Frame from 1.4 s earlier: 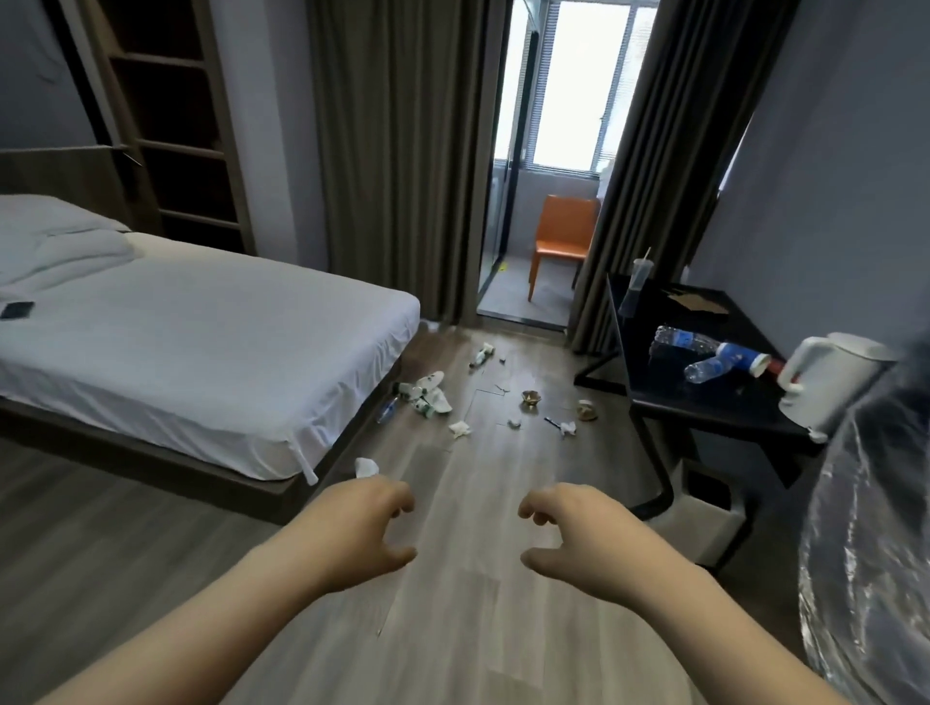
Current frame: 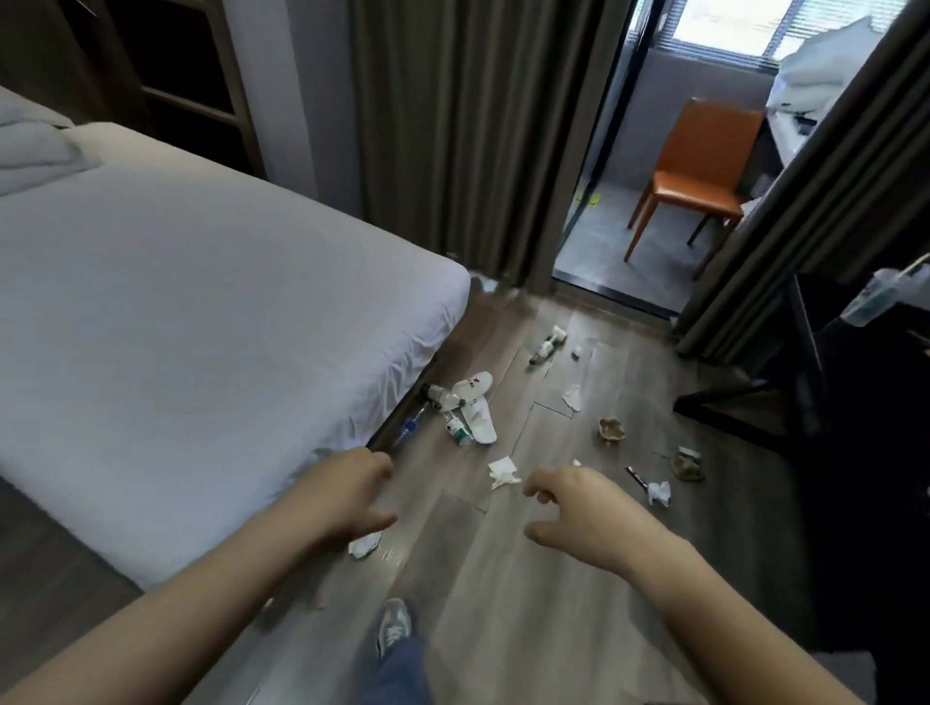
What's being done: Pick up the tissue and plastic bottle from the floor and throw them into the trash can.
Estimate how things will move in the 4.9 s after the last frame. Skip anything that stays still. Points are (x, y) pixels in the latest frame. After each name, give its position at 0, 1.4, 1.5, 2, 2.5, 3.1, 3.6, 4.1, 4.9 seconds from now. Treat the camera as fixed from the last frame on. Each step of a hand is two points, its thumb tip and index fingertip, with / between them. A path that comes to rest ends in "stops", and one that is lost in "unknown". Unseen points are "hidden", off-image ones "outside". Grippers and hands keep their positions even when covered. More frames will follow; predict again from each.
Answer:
large white tissue: (365, 544) (365, 544) (365, 544) (365, 544) (365, 520) (450, 502) (462, 493) (471, 486) (471, 488)
folded white tissue: (503, 471) (503, 471) (503, 471) (503, 471) (503, 471) (503, 471) (503, 471) (500, 468) (484, 470)
left hand: (404, 504)/(394, 476) (430, 466)/(417, 462) (424, 481)/(412, 475) (396, 516)/(382, 504) (404, 522)/(388, 505) (443, 491)/(436, 480) (435, 496)/(428, 483) (448, 487)/(441, 476) (432, 486)/(423, 476)
right hand: (525, 523)/(521, 488) (479, 444)/(474, 436) (471, 459)/(465, 450) (442, 499)/(435, 493) (456, 506)/(447, 495) (470, 499)/(462, 480) (470, 504)/(461, 483) (477, 479)/(500, 453) (466, 496)/(480, 461)

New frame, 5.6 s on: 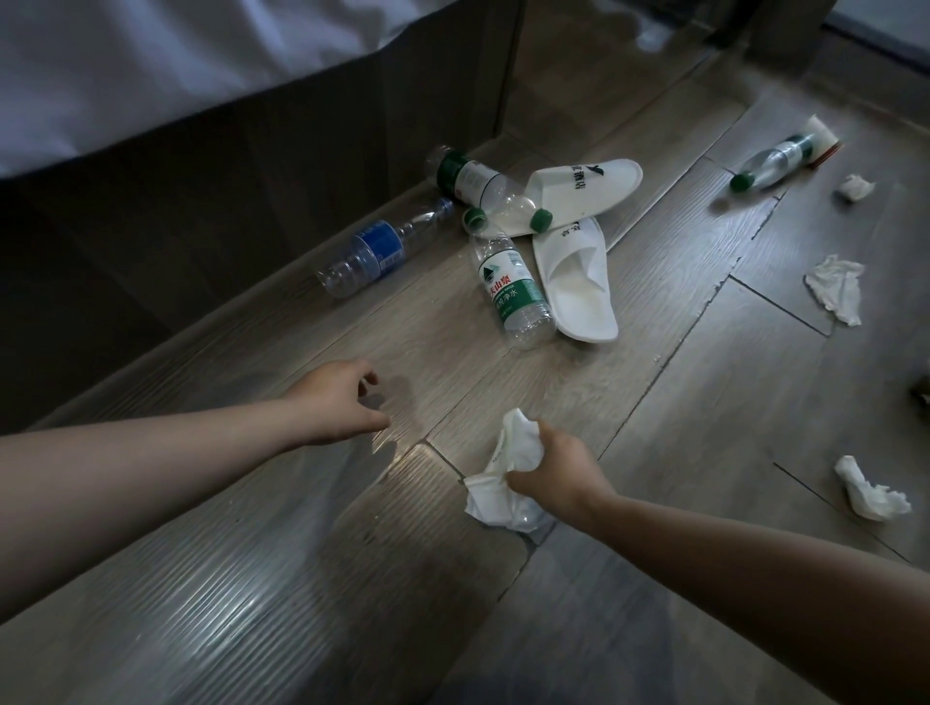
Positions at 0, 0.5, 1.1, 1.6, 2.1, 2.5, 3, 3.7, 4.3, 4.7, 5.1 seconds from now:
large white tissue: (504, 474) (611, 416) (637, 418) (617, 398) (711, 381) hidden hidden hidden hidden hidden hidden
green-label plastic bottle: (510, 285) (510, 285) (508, 278) (498, 322) (484, 272) hidden hidden hidden hidden hidden hidden
left hand: (393, 416)/(381, 378) (484, 363)/(458, 335) (549, 302)/(488, 287) (523, 361)/(485, 342) (528, 322)/(464, 303) unknown
right hand: (510, 474)/(520, 428) (603, 420)/(614, 388) (630, 417)/(646, 388) (609, 402)/(633, 377) (691, 401)/(722, 372) unknown

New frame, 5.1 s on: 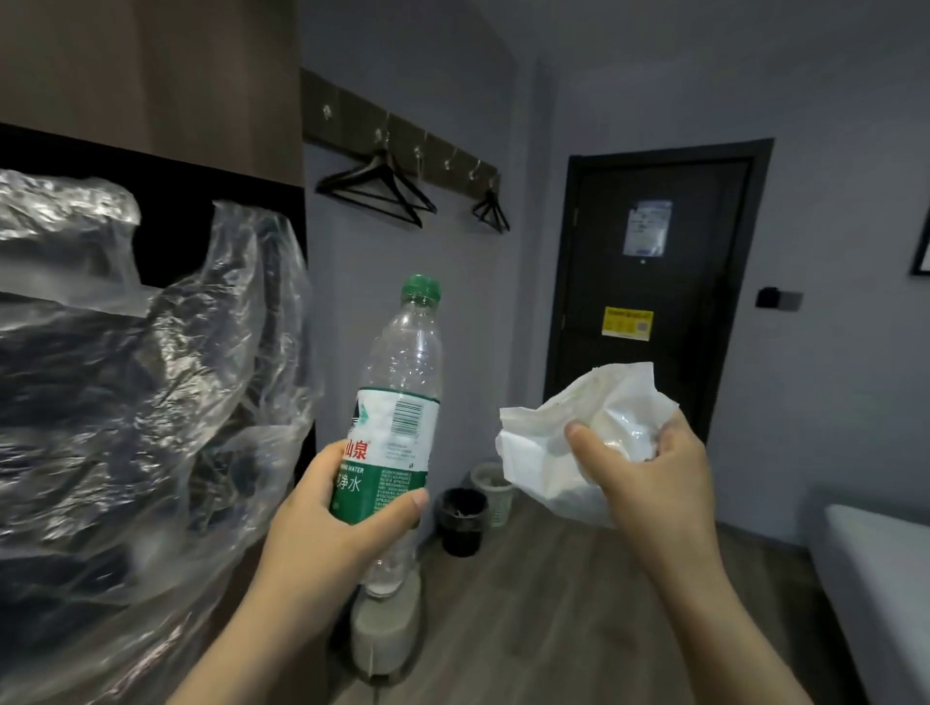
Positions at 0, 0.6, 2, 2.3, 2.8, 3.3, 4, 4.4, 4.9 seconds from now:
large white tissue: (581, 439) (516, 384) (512, 359) (508, 367) (500, 398) (486, 449) (471, 466) stops
green-label plastic bottle: (391, 440) (419, 380) (468, 353) (470, 360) (467, 395) (461, 449) (462, 466) (485, 462) (493, 458)
left hand: (426, 509)/(398, 451) (430, 402)/(420, 385) (475, 358)/(469, 352) (478, 362)/(470, 358) (475, 392)/(466, 393) (469, 446)/(459, 448) (469, 463)/(458, 466) (489, 457)/(478, 460) (491, 444)/(486, 448)
right hand: (571, 425)/(604, 405) (520, 385)/(530, 373) (512, 358)/(518, 357) (509, 363)/(515, 366) (503, 398)/(507, 401) (488, 450)/(494, 454) (490, 471)/(492, 473) (509, 464)/(510, 465) (512, 453)/(514, 455)

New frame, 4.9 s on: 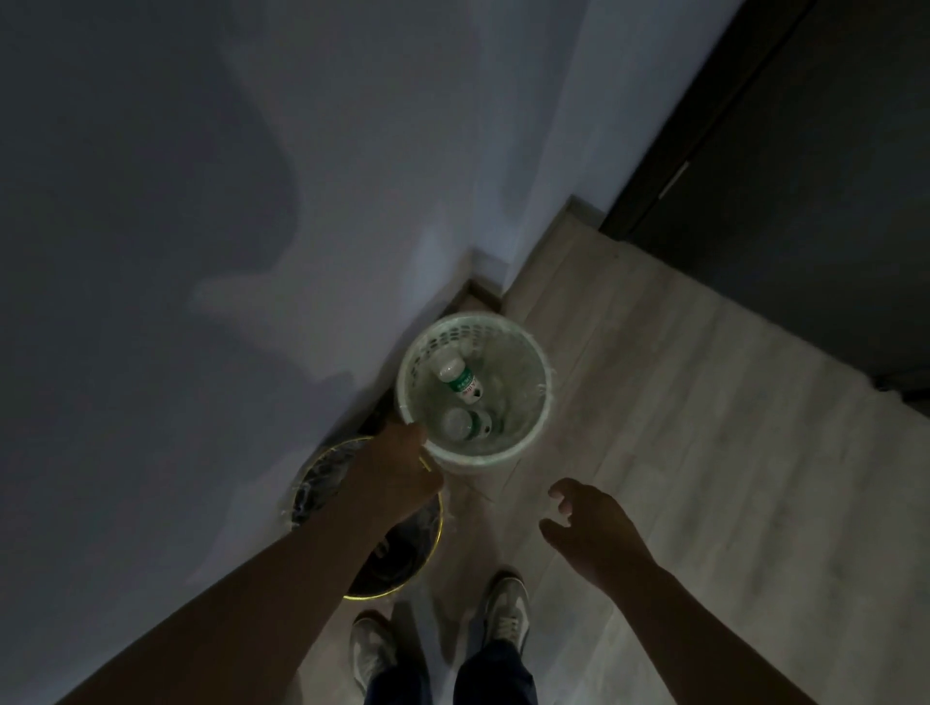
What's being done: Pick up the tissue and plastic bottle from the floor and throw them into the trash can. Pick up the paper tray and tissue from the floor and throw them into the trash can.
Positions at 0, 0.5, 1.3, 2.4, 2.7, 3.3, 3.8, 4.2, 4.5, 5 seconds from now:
left hand: (444, 468)/(426, 447) (299, 495)/(293, 407) unknown
right hand: (539, 517)/(546, 484) (477, 487)/(481, 403) unknown

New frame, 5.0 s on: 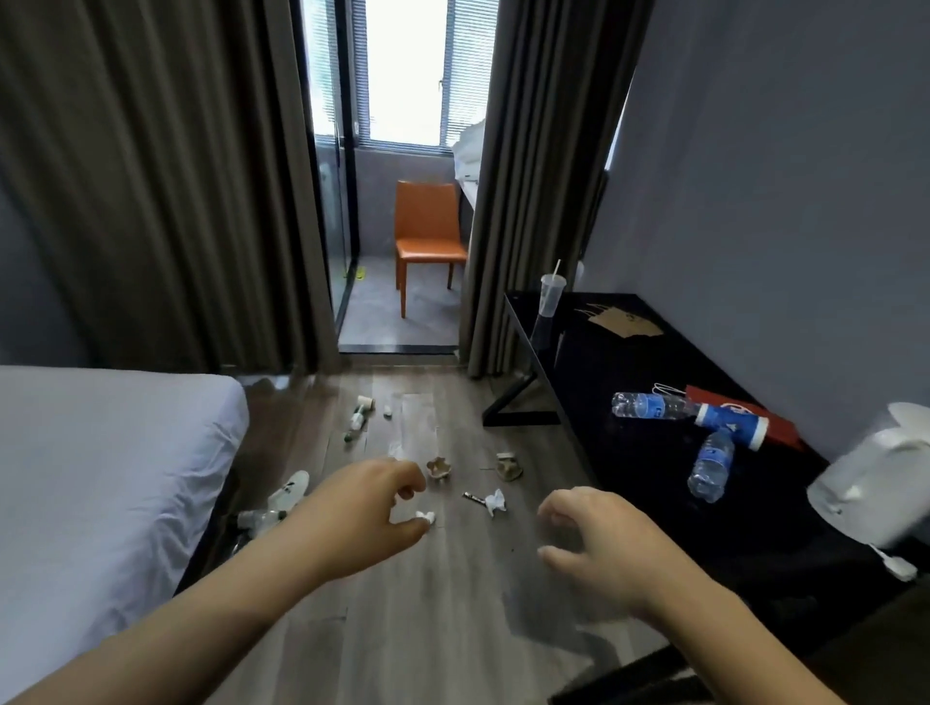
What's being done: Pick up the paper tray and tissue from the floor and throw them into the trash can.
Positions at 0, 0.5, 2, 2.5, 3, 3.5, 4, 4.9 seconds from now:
small twisted tissue: (426, 516) (426, 516) (426, 516) (426, 516) (429, 516) (432, 510) (435, 492) (433, 488)
crumpled white tissue: (496, 501) (496, 501) (496, 501) (496, 501) (485, 493) (480, 488) stops
brown paper tray with white lid: (509, 467) (509, 467) (509, 467) (509, 467) (509, 467) (509, 467) (503, 465) (484, 478)
left hand: (437, 520)/(433, 485) (414, 382)/(415, 369) (436, 453)/(432, 448) (439, 488)/(439, 480) (437, 510)/(435, 500) (437, 504)/(439, 498) (447, 484)/(449, 469) (433, 490)/(433, 484)
right hand: (532, 545)/(530, 512) (477, 395)/(480, 385) (477, 458)/(479, 455) (466, 487)/(468, 480) (482, 498)/(488, 487) (480, 502)/(484, 487) (497, 473)/(503, 458) (480, 487)/(483, 470)

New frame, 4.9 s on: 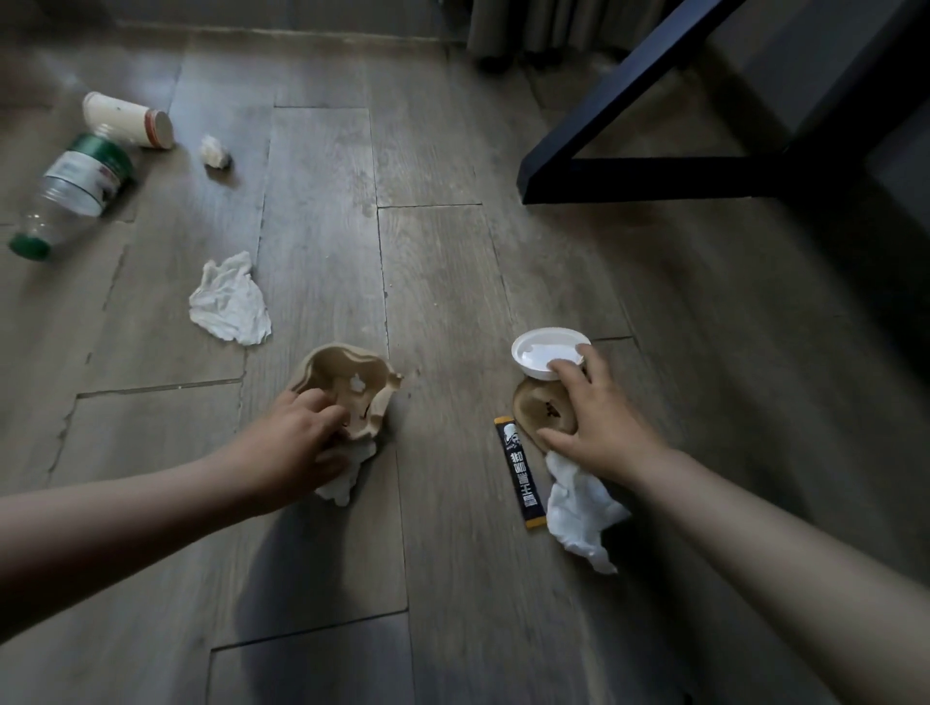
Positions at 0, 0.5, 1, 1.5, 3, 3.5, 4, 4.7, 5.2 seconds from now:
small twisted tissue: (346, 468) (349, 481) (355, 478) (350, 473) (351, 446) (352, 439) stops
brown paper cup tray: (346, 388) (342, 387) (338, 389) (336, 391) (351, 380) (354, 378) stops
crumpled white tissue: (583, 510) (568, 507) (518, 473) (514, 470) (537, 430) (540, 422) (537, 416) (529, 419) (514, 416)
brown paper tray with white lid: (549, 392) (561, 405) (561, 405) (561, 405) (550, 388) (550, 383) (548, 380) (543, 377) (541, 373)
black sachet wrapper: (519, 471) (519, 471) (504, 439) (497, 444) (512, 441) (502, 431) (501, 429) (495, 426) (491, 413)
left hand: (352, 463)/(354, 429) (364, 505)/(367, 403) (369, 506)/(374, 415) (368, 501)/(373, 419) (355, 485)/(381, 351) (354, 462)/(381, 345) (358, 452)/(382, 343) stops
right hand: (540, 435)/(550, 365) (542, 511)/(602, 418) (503, 488)/(524, 435) (529, 492)/(513, 447) (515, 475)/(544, 347) (530, 440)/(541, 353) (528, 433)/(538, 357) (514, 433)/(538, 364) (502, 421)/(536, 372)

